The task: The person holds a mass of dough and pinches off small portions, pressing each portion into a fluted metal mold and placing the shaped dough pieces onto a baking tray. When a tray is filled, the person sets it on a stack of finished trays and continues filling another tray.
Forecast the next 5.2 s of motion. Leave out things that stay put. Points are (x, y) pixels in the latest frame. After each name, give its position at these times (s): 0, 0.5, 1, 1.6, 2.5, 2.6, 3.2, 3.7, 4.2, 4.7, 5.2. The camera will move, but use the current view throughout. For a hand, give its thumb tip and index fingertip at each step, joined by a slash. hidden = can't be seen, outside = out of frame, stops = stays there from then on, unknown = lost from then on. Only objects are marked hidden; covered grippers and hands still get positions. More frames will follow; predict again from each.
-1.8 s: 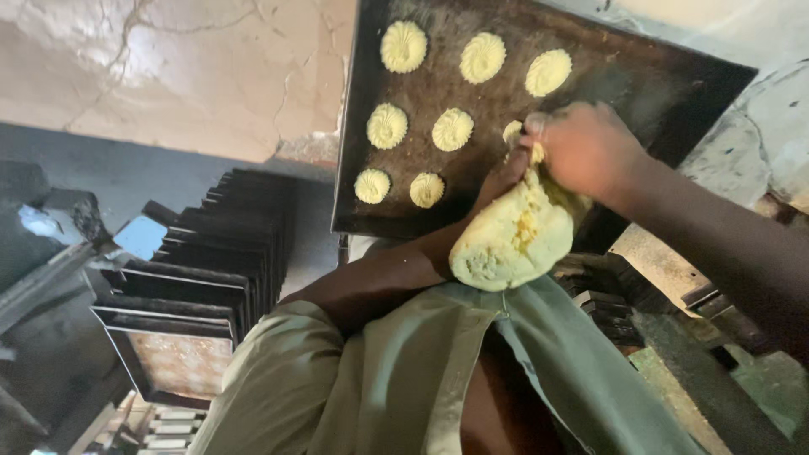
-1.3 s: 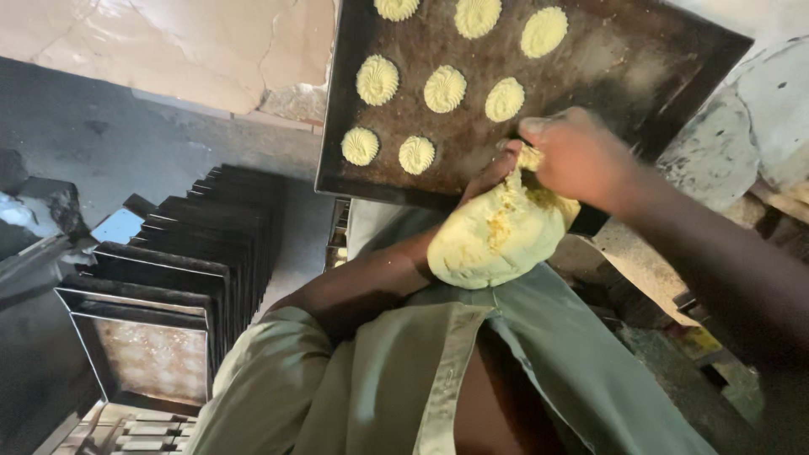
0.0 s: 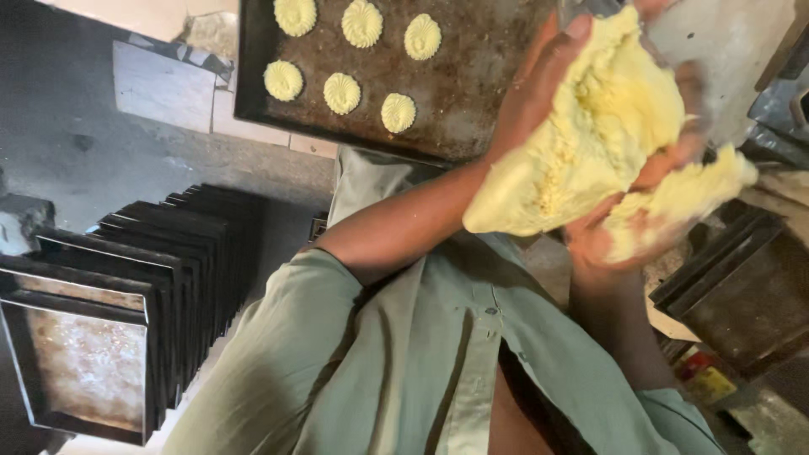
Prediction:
yellow dough mass: (582, 139) (455, 140) (499, 111) (478, 171) (458, 222) (451, 222) (467, 204) (483, 173) (537, 138) (518, 159) (502, 205)
fluted metal mold: (584, 13) (489, 62) hidden hidden hidden hidden (501, 115) (534, 98) (552, 47) (533, 82) (523, 129)
left hand: (576, 36)/(618, 28) (502, 66)/(513, 95) (522, 12)/(553, 40) (492, 80)/(524, 89) (462, 144)/(491, 146) (459, 147)/(488, 149) (499, 120)/(529, 134) (517, 117)/(534, 132) (570, 50)/(594, 63) (541, 87)/(566, 99) (527, 123)/(553, 135)
right hand: (620, 172)/(651, 110) (518, 108)/(510, 71) (529, 44)/(538, 50) (503, 99)/(506, 103) (480, 145)/(479, 138) (479, 150)/(478, 138) (524, 197)/(573, 127) (559, 142)/(560, 104) (580, 79)/(582, 72) (560, 121)/(567, 108) (556, 150)/(551, 137)

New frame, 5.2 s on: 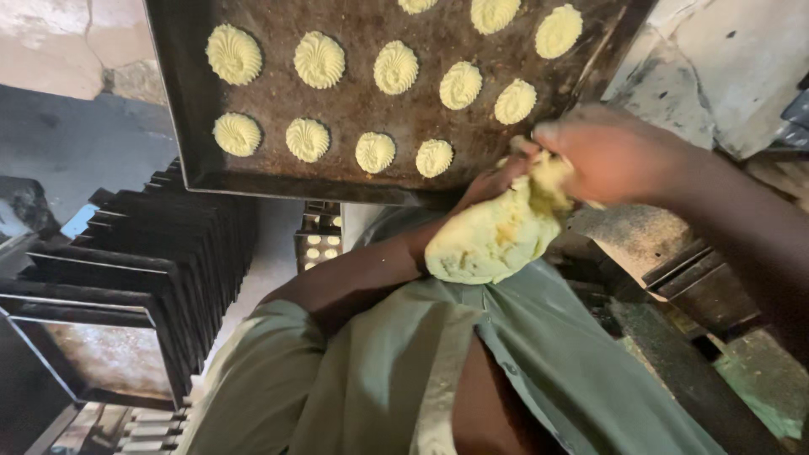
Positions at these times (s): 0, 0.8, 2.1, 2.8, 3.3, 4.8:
yellow dough mass: (493, 233) (485, 242) (306, 208) (347, 255) (328, 251) (536, 241)
fluted metal mold: (520, 147) (507, 150) (407, 161) (414, 261) hidden hidden
dark metal baking tray: (396, 68) (396, 68) (397, 49) (426, 270) (358, 355) (585, 441)
left hand: (523, 142)/(553, 154) (513, 169)/(548, 182) (400, 178)/(422, 205) (394, 272)/(389, 276) (367, 255)/(359, 243) (569, 218)/(564, 239)
right hand: (556, 168)/(552, 149) (557, 235)/(544, 169) (539, 131)/(555, 124) (344, 300)/(339, 293) (321, 324)/(324, 305) (663, 273)/(666, 291)

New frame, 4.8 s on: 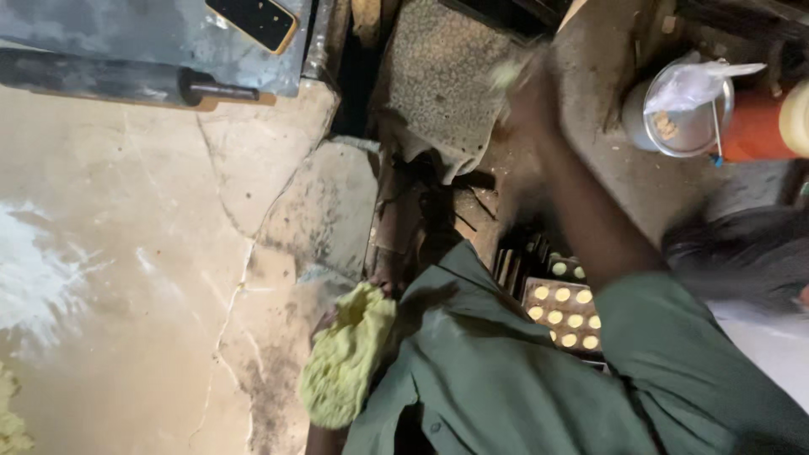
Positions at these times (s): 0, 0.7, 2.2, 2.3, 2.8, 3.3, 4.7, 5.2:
yellow dough mass: (345, 356) (354, 385) outside outside (305, 445) (263, 432) (345, 439) (364, 431)
fluted metal mold: hidden hidden hidden hidden (259, 410) (222, 417) (297, 421) (309, 423)
dark metal baking tray: hidden hidden (297, 327) (285, 334) (263, 367) stops
left hand: (339, 320)/(369, 305) (340, 341)/(373, 321) outside/(293, 422) (277, 450)/(282, 416) (265, 421)/(269, 402) (221, 419)/(222, 400) (296, 423)/(296, 407) (315, 423)/(312, 405)
right hand: (497, 71)/(536, 39) outside (328, 253)/(296, 236) (310, 285)/(279, 270) (280, 385)/(254, 388) (233, 382)/(231, 376) (302, 401)/(296, 389) (309, 427)/(305, 418)

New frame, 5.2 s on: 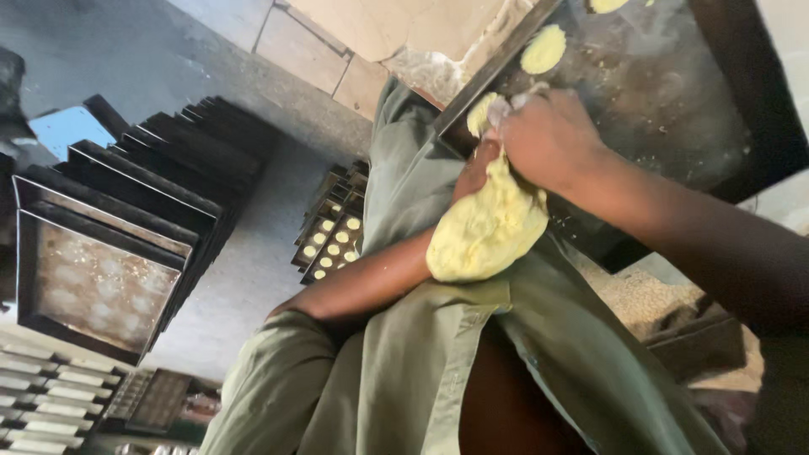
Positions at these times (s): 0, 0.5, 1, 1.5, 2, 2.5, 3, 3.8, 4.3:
yellow dough mass: (488, 229) (528, 189) (544, 178) (558, 188) (537, 223) (503, 241) (503, 252) (548, 221) (605, 203)
fluted metal mold: (497, 114) (573, 85) (610, 95) (601, 90) (560, 129) (542, 167) (517, 164) (614, 148) (644, 107)
left hand: (506, 142)/(535, 156) (560, 110)/(605, 144) (591, 112)/(610, 142) (589, 143)/(605, 164) (563, 186)/(575, 200) (536, 191)/(555, 193) (525, 186)/(552, 188) (606, 151)/(615, 173) (659, 115)/(668, 142)
right hand: (510, 137)/(513, 121) (599, 208)/(624, 162) (642, 144)/(631, 117) (636, 108)/(643, 90) (582, 127)/(586, 129) (563, 193)/(559, 164) (533, 160)/(546, 152) (618, 183)/(625, 143) (664, 124)/(674, 103)

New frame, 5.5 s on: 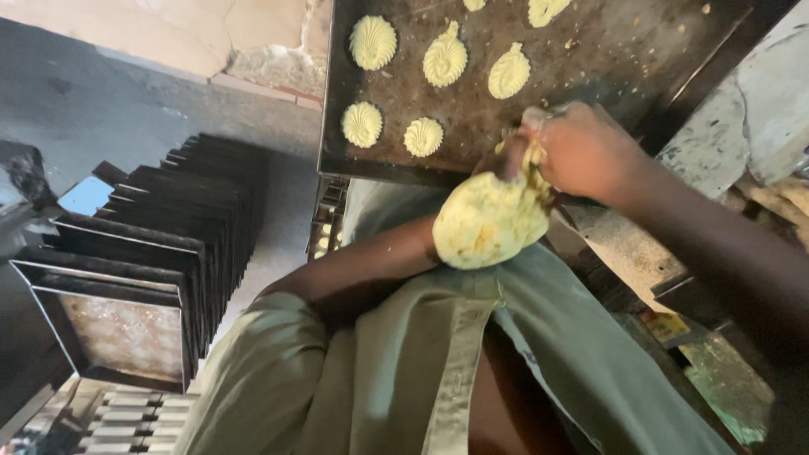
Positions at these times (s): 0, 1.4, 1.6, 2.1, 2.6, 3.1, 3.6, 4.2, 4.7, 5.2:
yellow dough mass: (490, 219) (435, 207) (445, 176) (473, 152) (503, 125) (526, 163) (549, 131) (457, 193) (413, 223) (441, 244)
fluted metal mold: (511, 133) (462, 102) (478, 66) (505, 25) outside (563, 52) (563, 3) (503, 91) (425, 121) (468, 155)
dark metal baking tray: (525, 73) (525, 73) (525, 73) (525, 73) (525, 73) (525, 73) (525, 73) (525, 73) (531, 55) (514, 53)
left hand: (524, 154)/(541, 165) (467, 117)/(486, 125) (482, 74)/(515, 101) (504, 18)/(549, 44) (508, 4)/(552, 15) (569, 43)/(600, 57) (574, 33)/(596, 38) (507, 127)/(521, 103) (421, 136)/(438, 133) (478, 166)/(484, 151)
right hand: (538, 150)/(535, 126) outside (628, 46)/(666, 3) (566, 72)/(551, 15) outside (611, 103)/(614, 79) (587, 24)/(600, 7) (513, 19)/outside (548, 52)/outside (523, 198)/(562, 86)

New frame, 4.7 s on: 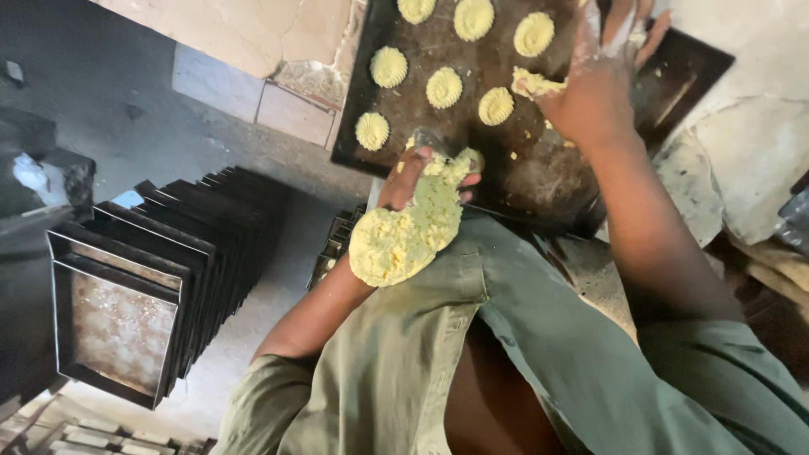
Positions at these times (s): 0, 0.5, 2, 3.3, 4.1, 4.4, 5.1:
yellow dough mass: (407, 227) (431, 253) (498, 110) (477, 174) (482, 194) (515, 185) (506, 223)
fluted metal mold: (426, 140) (460, 172) (626, 79) hidden (541, 133) (555, 108) (537, 148)
dark metal baking tray: (518, 101) (505, 99) (505, 99) (513, 91) (486, 96) stops
left hand: (421, 150)/(437, 153) (467, 181)/(475, 173) (584, 118)/(605, 97) (556, 151)/(560, 129) (524, 188)/(538, 151) (555, 166)/(569, 135) (536, 213)/(549, 190)
right hand: (532, 100)/outside (508, 220)/(541, 125) (528, 122)/(609, 99) (629, 177)/(656, 137) (557, 155)/(555, 139) (586, 127)/(588, 87) (578, 154)/(563, 140)

